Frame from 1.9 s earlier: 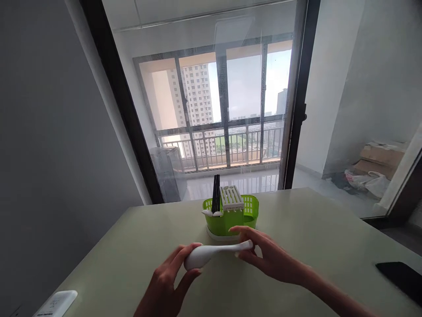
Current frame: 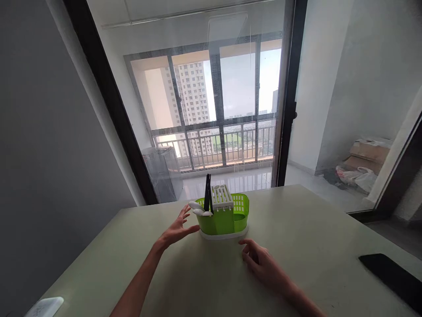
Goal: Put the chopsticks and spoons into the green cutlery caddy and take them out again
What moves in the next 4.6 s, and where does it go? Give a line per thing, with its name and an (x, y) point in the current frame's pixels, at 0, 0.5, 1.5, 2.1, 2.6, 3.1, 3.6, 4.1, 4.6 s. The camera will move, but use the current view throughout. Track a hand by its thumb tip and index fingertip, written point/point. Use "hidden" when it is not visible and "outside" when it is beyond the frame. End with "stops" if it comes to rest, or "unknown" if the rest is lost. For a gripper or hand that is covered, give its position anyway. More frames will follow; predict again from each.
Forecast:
green cutlery caddy: (222, 216) (238, 211) (268, 201) stops
right hand: (243, 252)/(238, 247) (241, 251)/(238, 248) (245, 240)/(241, 243) (244, 245)/(242, 252) stops

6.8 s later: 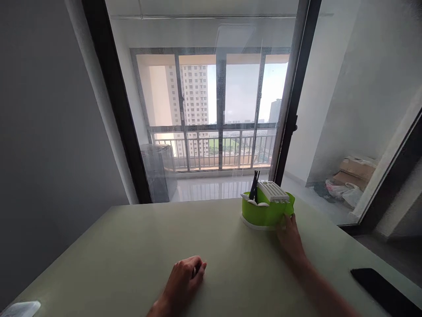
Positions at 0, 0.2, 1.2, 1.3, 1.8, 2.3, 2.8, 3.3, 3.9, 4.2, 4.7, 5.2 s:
green cutlery caddy: hidden hidden (233, 221) (229, 224) (217, 236) stops
bundle of black chopsticks: (254, 188) (254, 188) (254, 188) (254, 188) (254, 188) (254, 188) (254, 188) (254, 188) (199, 210) (184, 192) hidden hidden
left hand: (206, 263)/(200, 277) (206, 263)/(200, 278) (203, 261)/(202, 272) (200, 257)/(200, 265) (192, 254)/(193, 238) (188, 253)/(189, 239) (171, 226)/(175, 223) (203, 195)/(206, 198) (208, 191)/(205, 199) (175, 171)/(176, 175) unknown

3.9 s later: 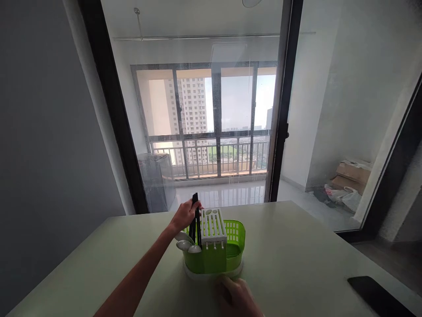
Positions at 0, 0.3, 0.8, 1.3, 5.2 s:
bundle of black chopsticks: (195, 220) (180, 202) hidden hidden (105, 312)
bunch of white spoons: (187, 243) (187, 243) (187, 243) (187, 243) (187, 219)
left hand: (202, 201)/(200, 208) (170, 181)/(171, 186) unknown

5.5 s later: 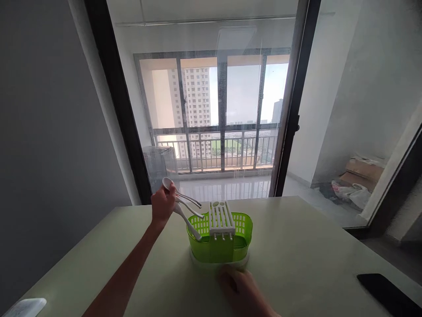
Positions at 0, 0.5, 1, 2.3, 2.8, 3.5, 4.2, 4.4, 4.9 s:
green cutlery caddy: (220, 239) (220, 239) (220, 239) (220, 239) (220, 239) (220, 239) (210, 226) (189, 217) (157, 219)
bunch of white spoons: (181, 203) (165, 208) hidden (145, 291) (147, 298) (146, 294) stops
left hand: (174, 184)/(175, 194) (159, 197)/(162, 202) unknown

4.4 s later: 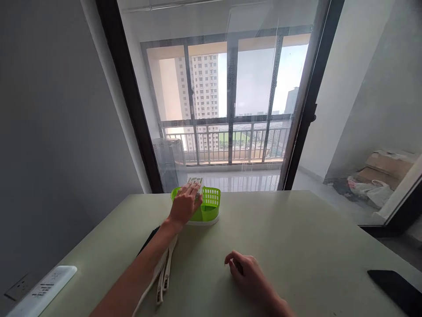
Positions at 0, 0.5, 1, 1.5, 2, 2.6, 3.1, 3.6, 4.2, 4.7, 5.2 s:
green cutlery caddy: (196, 204) (166, 205) stops
bundle of black chopsticks: (144, 248) (144, 248) (144, 248) (144, 248) (144, 248) (144, 248) (144, 248) (144, 248) (144, 248) (144, 248) (134, 267)
left hand: (201, 195)/(202, 185) (167, 196)/(169, 186) (220, 254)/(225, 258) (225, 265)/(229, 270) (225, 264)/(228, 269) (224, 265)/(229, 270) (224, 264)/(229, 269) (224, 264)/(229, 269) (224, 277)/(229, 279) (137, 264)/(125, 261) (132, 275)/(123, 279)

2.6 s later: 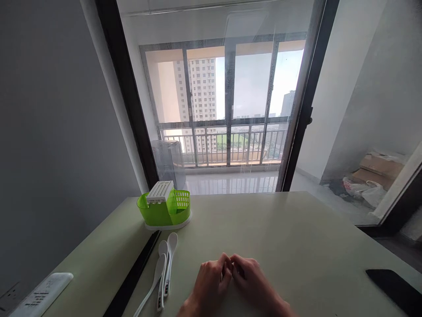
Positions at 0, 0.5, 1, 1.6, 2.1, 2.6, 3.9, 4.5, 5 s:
bundle of black chopsticks: (134, 273) (134, 273) (134, 273) (134, 273) (134, 273) (136, 271) hidden (222, 276) (225, 274)
left hand: (226, 268)/(231, 273) (226, 267)/(231, 272) (226, 267)/(231, 272) (226, 280)/(231, 282) (137, 269)/(125, 265) (132, 280)/(122, 285) unknown
right hand: (230, 265)/(231, 277) (230, 264)/(231, 276) (230, 263)/(230, 276) (230, 265)/(226, 272) (232, 266)/(226, 271) (232, 266)/(226, 271) (232, 259)/(228, 246) (225, 268)/(223, 246) (225, 268)/(220, 247)

